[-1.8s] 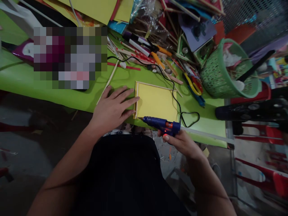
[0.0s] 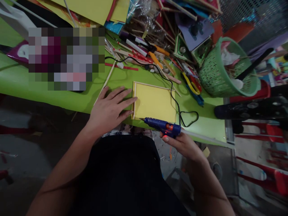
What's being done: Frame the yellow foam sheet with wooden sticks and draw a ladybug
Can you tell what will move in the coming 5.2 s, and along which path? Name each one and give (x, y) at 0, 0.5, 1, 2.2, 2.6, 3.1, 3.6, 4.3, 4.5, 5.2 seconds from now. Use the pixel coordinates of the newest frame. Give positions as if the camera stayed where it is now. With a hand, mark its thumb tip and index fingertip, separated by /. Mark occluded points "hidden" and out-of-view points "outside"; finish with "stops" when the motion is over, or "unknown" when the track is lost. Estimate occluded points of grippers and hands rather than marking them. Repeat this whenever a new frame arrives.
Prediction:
blue hot glue gun: (164, 127) (164, 127) (165, 127) (170, 128) (172, 127) (169, 128) (170, 128) (170, 128) (172, 129) (175, 129)
right hand: (160, 138)/(155, 134) (161, 138)/(156, 135) (162, 138)/(157, 135) (167, 137)/(163, 137) (169, 136)/(165, 134) (167, 137)/(163, 132) unknown

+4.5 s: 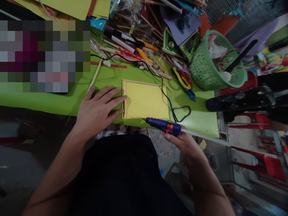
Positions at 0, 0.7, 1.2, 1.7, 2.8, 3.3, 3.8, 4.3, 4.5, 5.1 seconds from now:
blue hot glue gun: (165, 126) (167, 126) (170, 125) (173, 124) (170, 125) (169, 125) (173, 124) (178, 125) stops
right hand: (160, 134)/(162, 133) (163, 133)/(165, 133) (167, 133)/(168, 135) (172, 132)/(167, 132) (168, 131)/(170, 134) (169, 132)/(170, 133) (172, 131)/(172, 134) (177, 131)/(175, 133) (174, 131)/(176, 135) (174, 131)/(176, 133)

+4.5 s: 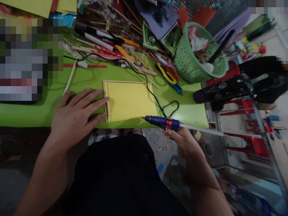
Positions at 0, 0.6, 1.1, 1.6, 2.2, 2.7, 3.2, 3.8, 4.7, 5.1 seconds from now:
blue hot glue gun: (164, 122) (164, 122) (172, 121) (168, 120) (170, 120) (173, 119) (179, 119) (178, 118) (184, 118) (179, 118)
right hand: (162, 129)/(165, 132) (162, 129)/(165, 130) (169, 129)/(167, 129) (166, 128)/(165, 121) (167, 129)/(167, 124) (170, 127)/(172, 127) (173, 126)/(175, 128) (172, 126)/(175, 128) (176, 126)/(179, 129) (172, 127)/(174, 128)

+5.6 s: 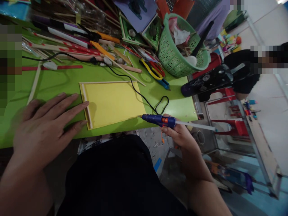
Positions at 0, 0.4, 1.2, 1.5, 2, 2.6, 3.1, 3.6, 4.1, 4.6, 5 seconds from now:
blue hot glue gun: (160, 120) (157, 120) (178, 109) (178, 93) (173, 97) stops
thin wooden stick: (128, 73) (128, 73) (128, 73) (128, 73) (128, 73) (128, 73) (126, 74) (106, 96) (115, 120) (110, 128) (110, 127)
left hand: (81, 119)/(88, 100) (82, 118)/(86, 102) (78, 118)/(84, 100) (77, 119)/(84, 99) (80, 121)/(88, 103) (80, 120)/(87, 105) (80, 120)/(87, 105) (78, 103)/(81, 97) (84, 118)/(88, 116) (79, 126)/(84, 123) (81, 127)/(86, 124)
right hand: (159, 127)/(162, 126) (157, 127)/(160, 128) (183, 112)/(170, 120) (188, 91)/(176, 104) (184, 94)/(182, 103) (121, 57)/(124, 58) (121, 67)/(124, 69) (115, 96)/(115, 99) (120, 118)/(120, 119) (119, 123)/(118, 125) (119, 123)/(118, 125)

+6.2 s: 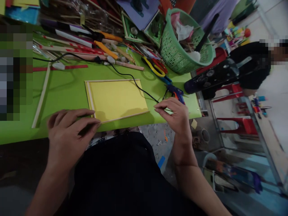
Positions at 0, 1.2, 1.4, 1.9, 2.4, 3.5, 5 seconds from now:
right hand: (156, 107)/(154, 109) (149, 114)/(144, 113) stops

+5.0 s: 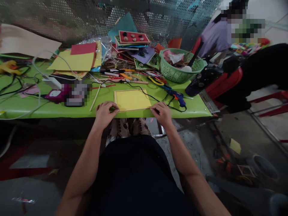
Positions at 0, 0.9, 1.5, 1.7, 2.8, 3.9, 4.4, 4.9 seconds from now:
left hand: (117, 110)/(118, 110) (117, 110)/(117, 110) (117, 108)/(117, 109) (118, 108)/(118, 108) (114, 109)/(117, 108) (114, 109)/(116, 107) (122, 115)/(124, 109) (118, 115)/(119, 110)
right hand: (151, 108)/(150, 110) (151, 108)/(149, 109) (151, 109)/(149, 106) (148, 110)/(146, 105) (128, 119)/(124, 110) (132, 118)/(129, 107) (142, 117)/(143, 106) (138, 118)/(137, 107)

